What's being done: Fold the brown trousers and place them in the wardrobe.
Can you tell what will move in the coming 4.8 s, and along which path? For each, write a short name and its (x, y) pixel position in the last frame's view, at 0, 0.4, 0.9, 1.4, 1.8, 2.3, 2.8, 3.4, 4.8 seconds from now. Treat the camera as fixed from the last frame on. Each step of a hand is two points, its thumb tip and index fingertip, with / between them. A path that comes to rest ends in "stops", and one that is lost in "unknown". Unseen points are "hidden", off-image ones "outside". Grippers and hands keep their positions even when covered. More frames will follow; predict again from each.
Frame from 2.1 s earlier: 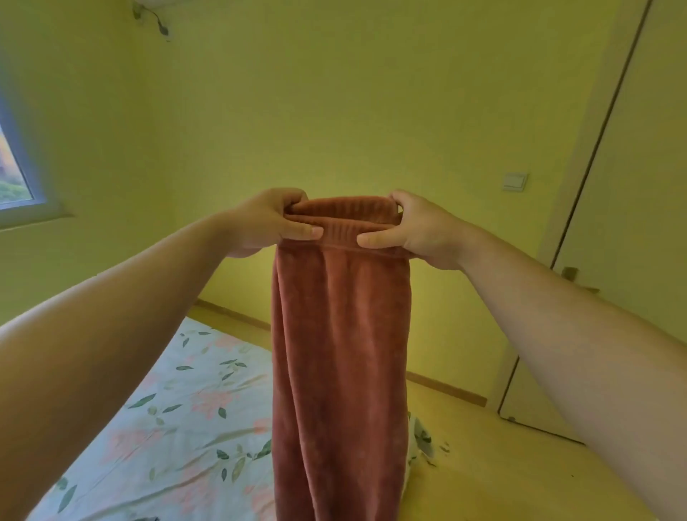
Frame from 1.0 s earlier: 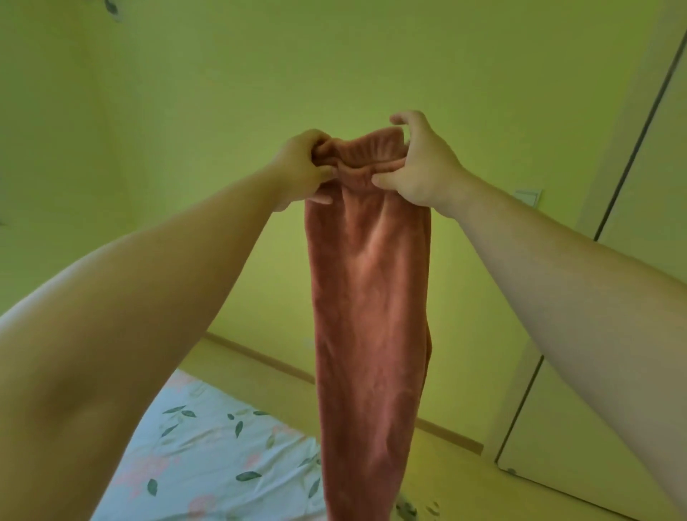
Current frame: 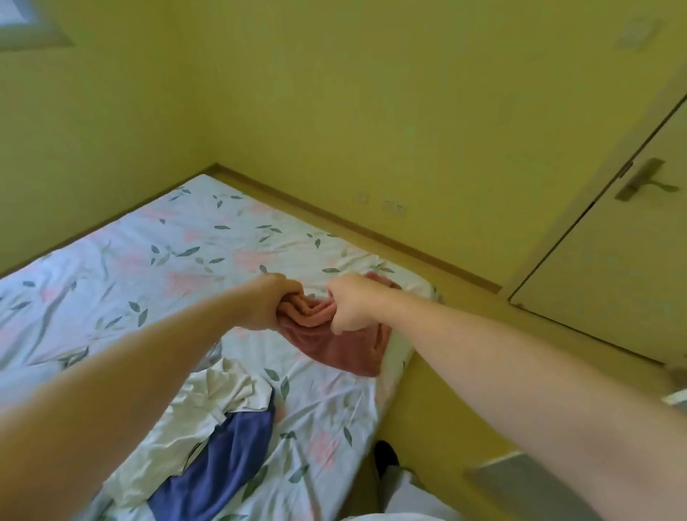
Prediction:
reddish-brown trousers: (346, 346) (295, 393) (257, 456) (271, 444) (293, 415) (301, 403) (312, 401) (310, 406) (294, 444)
right hand: (339, 328)/(335, 312) (221, 500)/(229, 481) outside (334, 407)/(336, 409) (365, 330)/(362, 329) (358, 324)/(358, 324) (365, 326)/(375, 326) (371, 334)/(370, 327) (251, 483)/(253, 457)

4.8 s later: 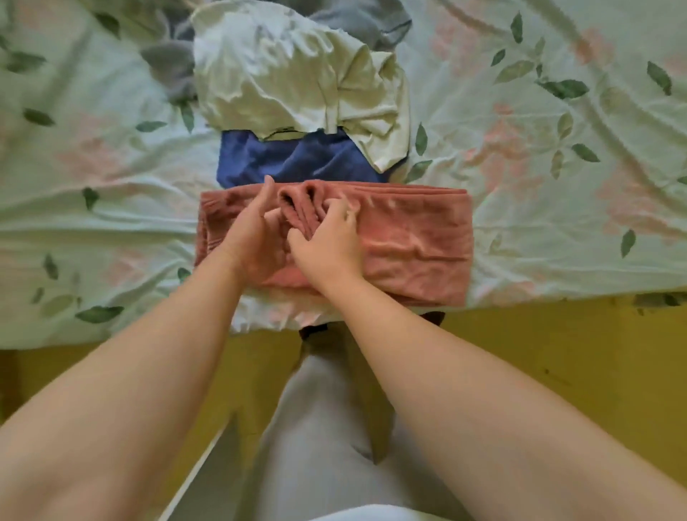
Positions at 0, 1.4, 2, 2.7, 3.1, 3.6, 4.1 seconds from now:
reddish-brown trousers: (370, 242) (318, 235) (366, 238) (384, 238) (381, 239) (380, 245) (385, 254)
left hand: (273, 175)/(315, 213) (222, 223)/(213, 229) (382, 219)/(335, 205) (380, 228)/(375, 213) (401, 223)/(405, 220) (404, 222)/(403, 184) (404, 249)/(395, 222)
right hand: (295, 231)/(321, 208) (301, 230)/(328, 200) (405, 199)/(355, 209) (425, 210)/(406, 214) (427, 213)/(413, 222) (408, 244)/(449, 232) (402, 273)/(438, 264)

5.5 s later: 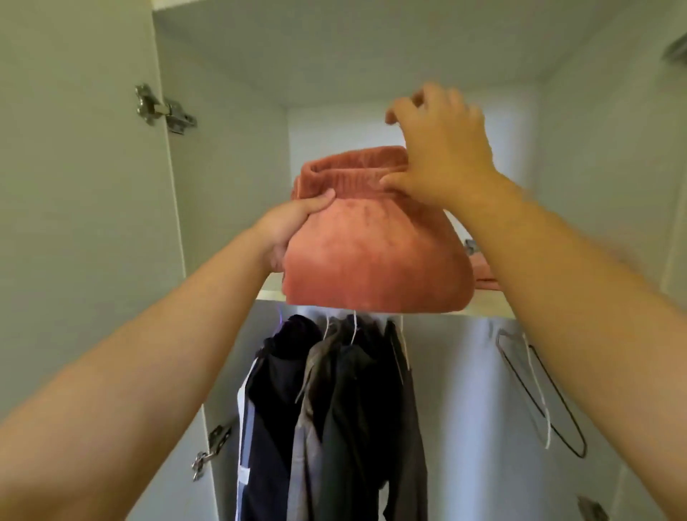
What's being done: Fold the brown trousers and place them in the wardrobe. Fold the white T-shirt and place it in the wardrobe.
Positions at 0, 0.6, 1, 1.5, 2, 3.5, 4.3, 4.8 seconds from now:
left hand: (337, 201)/(345, 213) (370, 274)/(381, 237) (349, 255)/(366, 231) (349, 256)/(354, 234) (326, 243)/(327, 240) unknown
right hand: (385, 184)/(392, 127) (381, 242)/(388, 247) (385, 258)/(375, 239) (380, 256)/(385, 239) (368, 236)/(363, 228) unknown

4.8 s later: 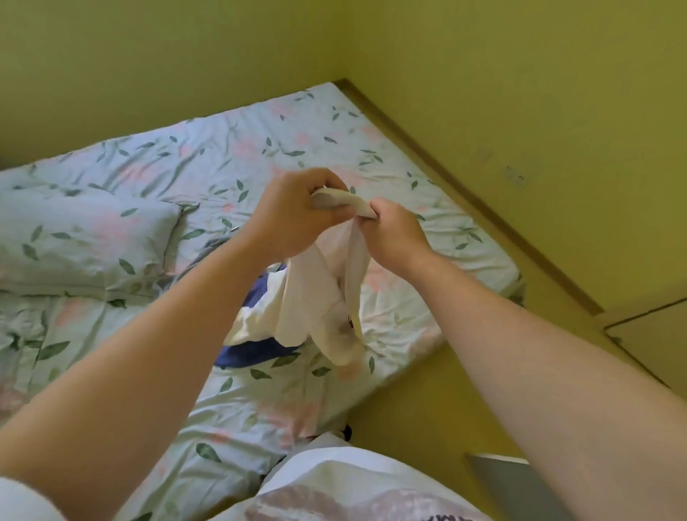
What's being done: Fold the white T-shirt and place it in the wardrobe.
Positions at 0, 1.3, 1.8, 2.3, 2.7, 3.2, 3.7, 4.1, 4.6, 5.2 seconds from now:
white T-shirt: (317, 290) (494, 263) (493, 278) (503, 302) (543, 274) (551, 278) (526, 278) (505, 276) (512, 248) (502, 279)
left hand: (351, 210)/(347, 199) (517, 63)/(576, 63) (470, 61)/(511, 63) (433, 198)/(430, 202) (426, 206)/(420, 225) (366, 102)/(372, 110) (349, 57)/(359, 60) (370, 69)/(383, 76) (656, 22)/(636, 2) (611, 107)/(551, 154)
right hand: (366, 210)/(366, 228) (619, 220)/(628, 225) (671, 180)/(664, 187) outside/(685, 84) outside outside outside outside (612, 129)/(615, 33) (574, 119)/(573, 107)

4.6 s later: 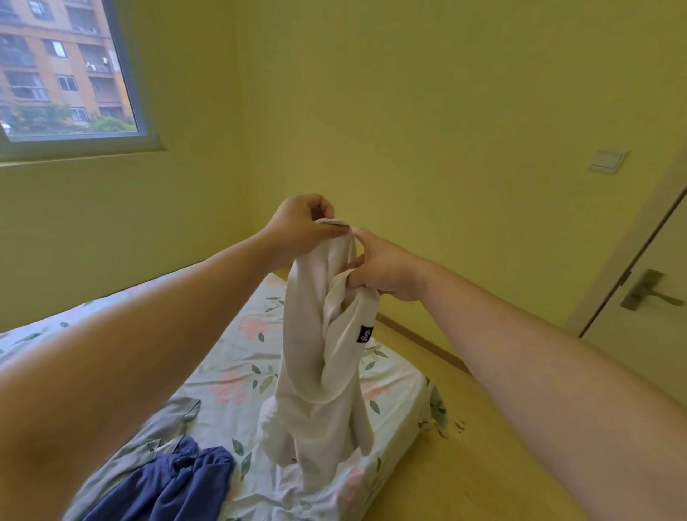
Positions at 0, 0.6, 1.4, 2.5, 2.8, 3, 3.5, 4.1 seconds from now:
white T-shirt: (320, 371) (325, 397) (335, 386) (316, 373) (320, 358) (323, 349) (328, 331) (328, 250)
left hand: (347, 229)/(329, 223) (342, 271)/(331, 299) (243, 279)/(263, 290) (168, 272)/(178, 270) unknown
right hand: (347, 282)/(332, 234) (338, 276)/(336, 269) (440, 267)/(439, 272) (468, 286)/(463, 291) unknown

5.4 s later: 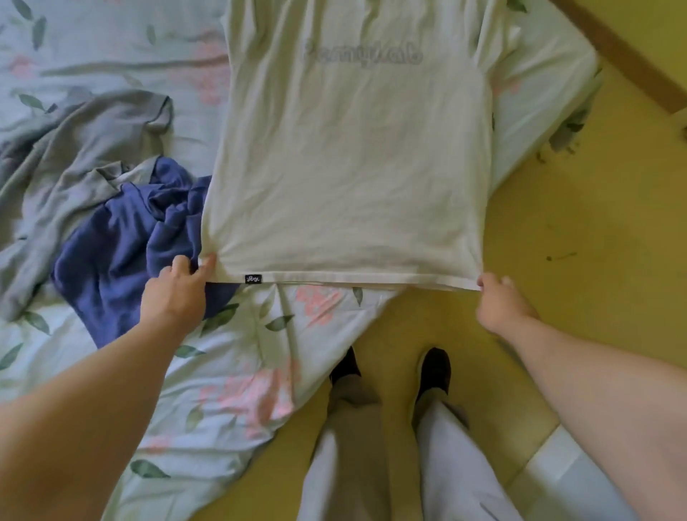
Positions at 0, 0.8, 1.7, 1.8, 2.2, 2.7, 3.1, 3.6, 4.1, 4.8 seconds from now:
white T-shirt: (354, 129) (356, 112) (430, 83) (431, 79) (451, 54) (458, 90) (429, 62) (369, 106) (357, 112) (334, 115)
left hand: (197, 290)/(208, 255) (329, 232)/(334, 228) outside outside outside outside outside (310, 53)/(297, 49) (248, 48)/(225, 53) (209, 36)/(207, 40)
right hand: (491, 301)/(479, 285) (473, 211)/(469, 204) (501, 38)/(499, 50) (503, 39)/(502, 54) (542, 56)/(541, 61) (537, 75)/(533, 73) (485, 52)/(479, 47) (402, 78)/(392, 78) (293, 18)/(288, 14) outside

